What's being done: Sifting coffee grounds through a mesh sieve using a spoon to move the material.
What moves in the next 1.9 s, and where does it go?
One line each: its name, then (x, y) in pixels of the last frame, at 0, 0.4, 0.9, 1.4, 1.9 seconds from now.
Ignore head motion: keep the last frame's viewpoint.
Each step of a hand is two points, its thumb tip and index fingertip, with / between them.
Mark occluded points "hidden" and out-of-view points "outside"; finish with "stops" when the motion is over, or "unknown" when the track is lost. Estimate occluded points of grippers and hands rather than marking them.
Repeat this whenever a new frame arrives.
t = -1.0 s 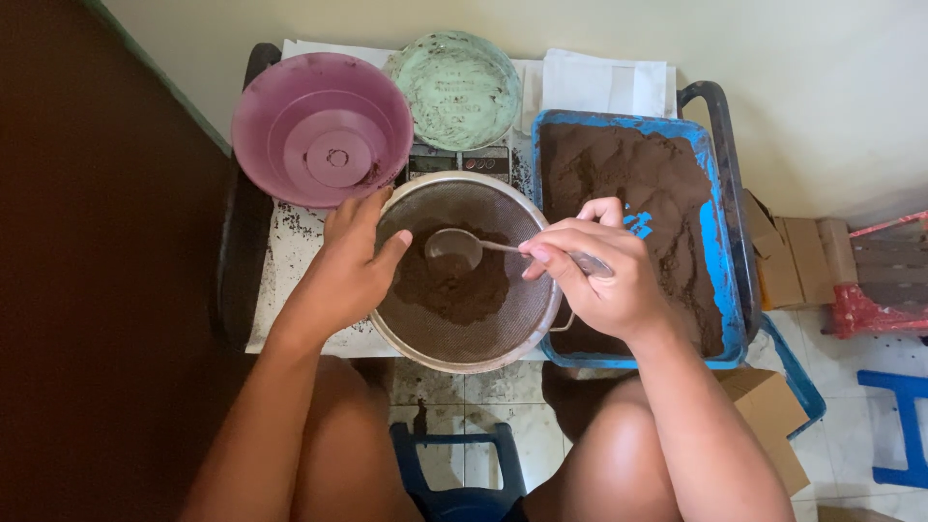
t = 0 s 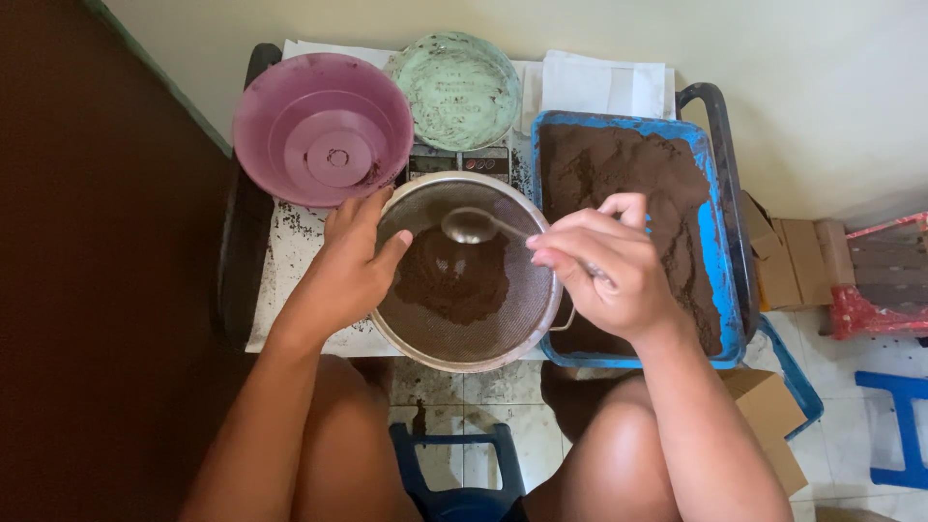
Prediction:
metal spoon: (513, 233) (498, 255) stops
right hand: (539, 253)/(533, 254) (510, 278)/(505, 271) (517, 281)/(510, 280) (516, 270)/(512, 277) (523, 264)/(511, 276)

